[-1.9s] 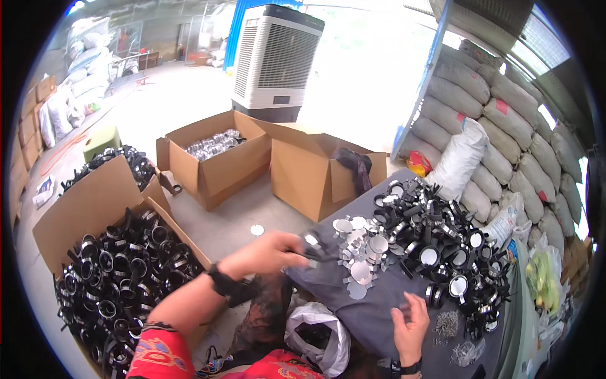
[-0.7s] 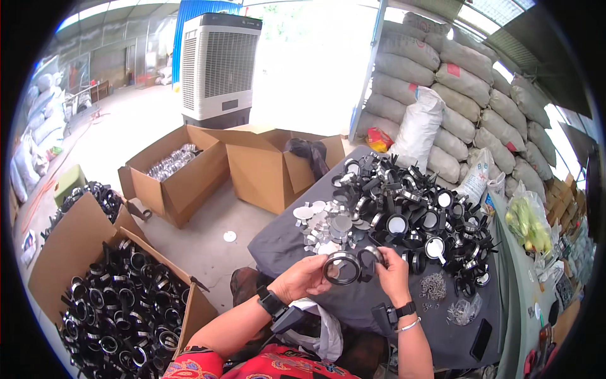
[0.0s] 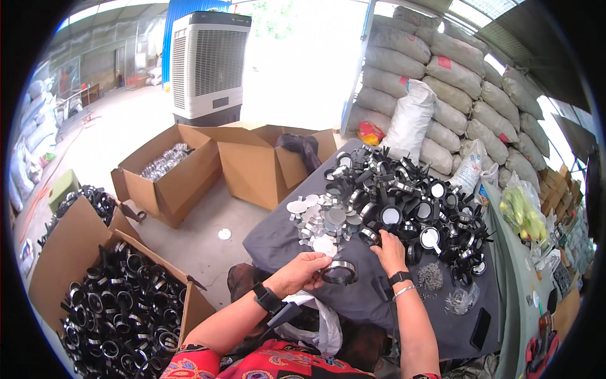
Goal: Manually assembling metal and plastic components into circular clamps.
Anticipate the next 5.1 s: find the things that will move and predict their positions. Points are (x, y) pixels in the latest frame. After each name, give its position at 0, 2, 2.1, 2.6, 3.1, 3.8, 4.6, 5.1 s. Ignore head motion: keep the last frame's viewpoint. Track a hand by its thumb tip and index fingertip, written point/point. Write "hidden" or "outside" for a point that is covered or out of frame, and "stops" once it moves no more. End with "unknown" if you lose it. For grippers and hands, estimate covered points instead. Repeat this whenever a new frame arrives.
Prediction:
black plastic ring with handle and metal band: (339, 273) hidden hidden hidden (370, 275) stops
black plastic ring with handle and metal band: (370, 237) (360, 249) stops
round metal lid with tab: hidden hidden hidden (320, 232) (365, 227) (374, 267) stops
left hand: (329, 256)/(328, 268) (375, 295)/(378, 284) (374, 297)/(376, 278) (371, 289)/(372, 281) (370, 287)/(370, 267) (369, 290)/(367, 260) (371, 290)/(372, 268) (370, 291)/(373, 276)
right hand: (374, 247)/(380, 235) (316, 231)/(320, 228) (314, 231)/(313, 229) (322, 218)/(331, 218) (377, 228)/(371, 225) (377, 277)/(379, 274) (377, 280)/(378, 277) (374, 283)/(376, 280)

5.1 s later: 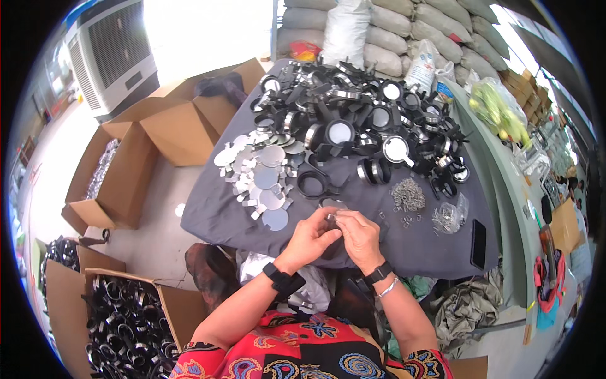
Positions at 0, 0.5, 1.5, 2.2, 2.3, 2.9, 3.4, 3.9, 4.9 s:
left hand: (339, 232)/(337, 212) (338, 229)/(336, 211) (331, 217)/(334, 209) (335, 217)/(337, 210) (335, 217)/(336, 210) (332, 218)/(334, 211) (335, 218)/(337, 210) (331, 217)/(335, 210) (328, 220)/(331, 213)
right hand: (341, 221)/(341, 218) (340, 220)/(339, 218) (383, 210)/(392, 208) (380, 206)/(386, 205) (381, 206)/(387, 203) (369, 221)/(369, 221) (361, 224)/(367, 220) (351, 224)/(354, 222) (335, 222)/(339, 220)

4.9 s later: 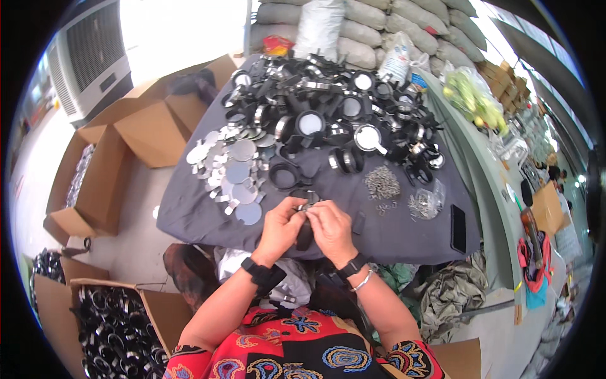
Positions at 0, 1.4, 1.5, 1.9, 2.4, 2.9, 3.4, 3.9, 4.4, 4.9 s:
black plastic ring with handle and metal band: (304, 203) (312, 204) (306, 201) (307, 203) (305, 202) (304, 201) (303, 203) (301, 211) (305, 203) (313, 218)
round metal lid with tab: (305, 197) (313, 200) (308, 197) (308, 197) (306, 196) (305, 196) (304, 196) (305, 197) (306, 199) (314, 214)
left hand: (303, 212)/(306, 205) (308, 210)/(311, 204) (304, 210)/(307, 203) (303, 211)/(306, 206) (301, 209)/(303, 202) (298, 210)/(302, 202) (297, 209)/(301, 203) (299, 214)/(303, 209) (293, 209)/(289, 206) (300, 215)/(298, 215)
right hand: (310, 213)/(314, 211) (412, 214)/(415, 211) (386, 210)/(385, 203) (321, 208)/(321, 208) (315, 212)/(315, 215) (313, 208)/(312, 210) (310, 208)/(311, 212) (304, 215)/(316, 205) (354, 210)/(361, 203) (354, 224)/(360, 219)

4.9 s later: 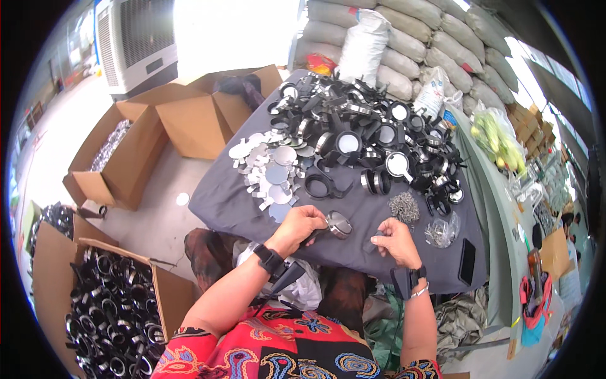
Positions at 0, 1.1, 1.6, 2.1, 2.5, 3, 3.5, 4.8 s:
black plastic ring with handle and metal band: (337, 226) (328, 221) (381, 89) hidden hidden hidden hidden hidden
black plastic ring with handle and metal band: (318, 186) (318, 186) (318, 186) (318, 186) (318, 186) (318, 186) (323, 179) (340, 204)
round metal lid with tab: (279, 212) (279, 212) (279, 212) (279, 212) (279, 212) (282, 211) (285, 211) (331, 233)
left hand: (326, 221)/(324, 221) (323, 227)/(314, 220) (385, 99)/(370, 85) (218, 165)/(221, 161) (207, 210)/(210, 205) (292, 218)/(291, 218) (281, 210)/(283, 208) (330, 238)/(326, 226)
right hand: (372, 238)/(379, 235) (327, 219)/(331, 215) (367, 233)/(372, 234) (372, 235)/(376, 236) (376, 230)/(380, 223) (362, 205)/(360, 191) (340, 200)/(346, 198) (344, 231)/(340, 234)

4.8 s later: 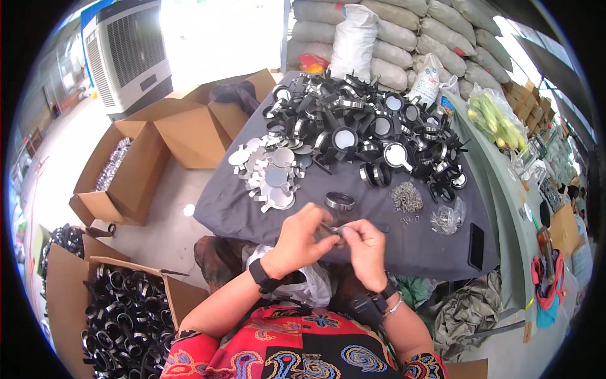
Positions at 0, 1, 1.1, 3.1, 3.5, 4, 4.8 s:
round metal lid with tab: (332, 230) (339, 202) (339, 202) (342, 203) stops
left hand: (332, 236)/(327, 224) (335, 223)/(331, 195) (335, 223)/(332, 196) (334, 214)/(338, 209) (338, 214)/(341, 210) (337, 214)/(342, 210) (342, 219)/(343, 211)
right hand: (346, 228)/(342, 231) (347, 211)/(348, 209) (347, 212)/(348, 209) (418, 231)/(420, 232) (408, 224)/(408, 225) (350, 220)/(351, 220) (347, 220)/(351, 220)

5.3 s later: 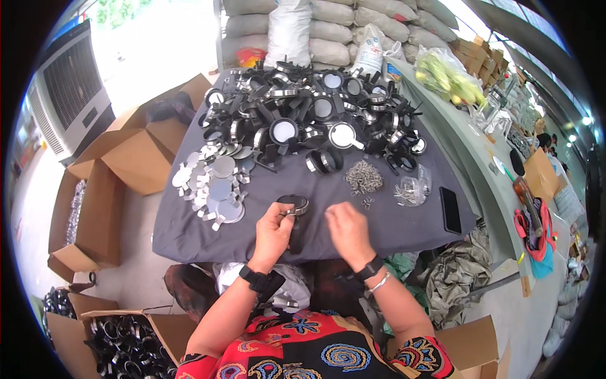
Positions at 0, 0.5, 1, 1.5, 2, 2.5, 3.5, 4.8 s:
right hand: (329, 215)/(331, 213) (398, 197)/(398, 197) (404, 203)/(404, 203) (402, 201)/(403, 200) (331, 210)/(330, 209) (303, 211)/(302, 214) (297, 220)/(306, 211) (303, 217)/(300, 211)

